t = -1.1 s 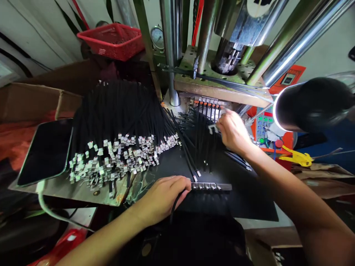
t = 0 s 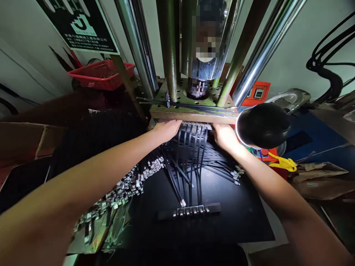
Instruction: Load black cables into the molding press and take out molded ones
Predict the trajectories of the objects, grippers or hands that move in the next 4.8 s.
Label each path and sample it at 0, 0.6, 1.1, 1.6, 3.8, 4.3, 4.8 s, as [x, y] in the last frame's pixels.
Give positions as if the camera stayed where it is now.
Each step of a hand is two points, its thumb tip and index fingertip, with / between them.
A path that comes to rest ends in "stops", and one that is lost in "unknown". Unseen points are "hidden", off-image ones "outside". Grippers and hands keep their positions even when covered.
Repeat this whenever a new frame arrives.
slotted metal jig bar: [194, 126] [237, 193] [229, 184] stops
small bunch of black cables: [190, 159] [224, 182] [215, 180] [207, 141] hidden hidden hidden
left hand: [181, 126]/[183, 125] [220, 177]/[215, 186] [213, 219]/[219, 208] [187, 142]/[190, 137] [154, 253]/[164, 250] [144, 240]/[150, 219] [143, 257]/[144, 264]

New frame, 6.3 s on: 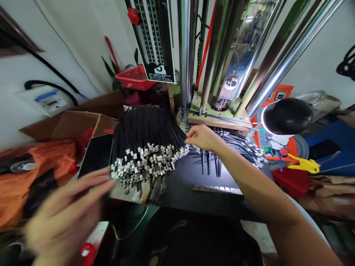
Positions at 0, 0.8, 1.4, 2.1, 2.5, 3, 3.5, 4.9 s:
slotted metal jig bar: [219, 190] [225, 193] [226, 193] [226, 192] [222, 193] [225, 192] [220, 192] [218, 193]
small bunch of black cables: hidden hidden [244, 221] [238, 218] [232, 218] [234, 215] [229, 216] [221, 204]
left hand: [122, 189]/[136, 183] [213, 193]/[218, 194] [217, 197]/[220, 202] [211, 197]/[215, 198] [209, 196]/[213, 193] [207, 198]/[214, 189] [201, 196]/[207, 184] [212, 121]/[210, 115]

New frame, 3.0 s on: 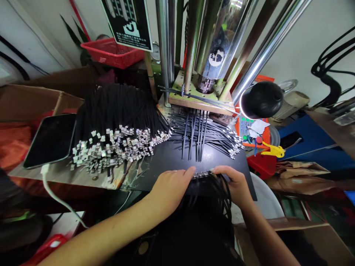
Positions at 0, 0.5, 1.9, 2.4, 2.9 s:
small bunch of black cables: [195, 135] [195, 135] [195, 135] [195, 135] [196, 144]
small bunch of black cables: [208, 194] [203, 195] [197, 185] stops
left hand: [184, 180]/[192, 172] [178, 179]/[185, 168] [196, 107]/[195, 102] unknown
right hand: [219, 175]/[214, 174] [217, 176]/[217, 175] [199, 93]/[192, 101] unknown

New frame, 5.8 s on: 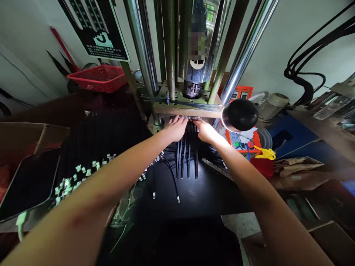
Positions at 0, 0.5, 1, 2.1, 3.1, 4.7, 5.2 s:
slotted metal jig bar: [219, 169] [219, 169] [219, 169] [219, 169] [196, 197] [175, 198] [178, 198]
small bunch of black cables: hidden hidden hidden hidden hidden [209, 213] [188, 219]
left hand: [181, 132]/[188, 123] [142, 222]/[148, 215] [141, 222]/[146, 216] [193, 164]/[199, 168] [189, 205]/[194, 196] [123, 183]/[128, 183] [157, 201]/[170, 198]

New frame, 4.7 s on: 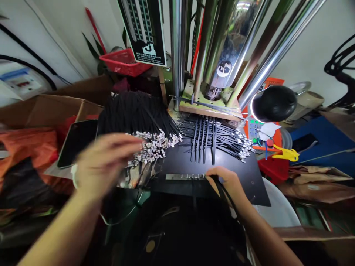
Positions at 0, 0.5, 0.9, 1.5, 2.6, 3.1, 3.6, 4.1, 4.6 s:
slotted metal jig bar: hidden hidden hidden hidden hidden hidden [216, 126] [226, 148] [234, 167]
small bunch of black cables: [204, 140] [204, 140] [204, 140] [204, 140] [204, 140] [204, 140] [202, 148] [231, 171] [212, 133]
small bunch of black cables: [222, 196] [202, 198] [205, 199] [197, 197] [189, 192] stops
flat pile of black cables: [220, 138] [220, 138] [220, 138] [220, 138] [220, 138] [220, 138] [220, 138] [220, 138] [213, 134]
left hand: [148, 155]/[151, 157] [177, 176]/[188, 175] [177, 179]/[189, 175] [175, 179]/[179, 181] [202, 107]/[204, 104] unknown

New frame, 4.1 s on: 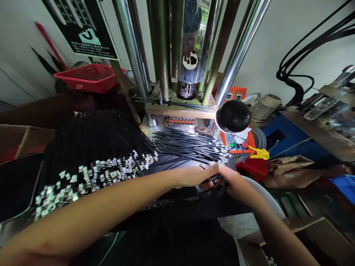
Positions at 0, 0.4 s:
slotted metal jig bar: [203, 160] [214, 179]
small bunch of black cables: [210, 185] [190, 146]
left hand: [217, 173]/[210, 192] [182, 169]/[192, 137]
right hand: [220, 177]/[211, 167] [194, 156]/[196, 136]

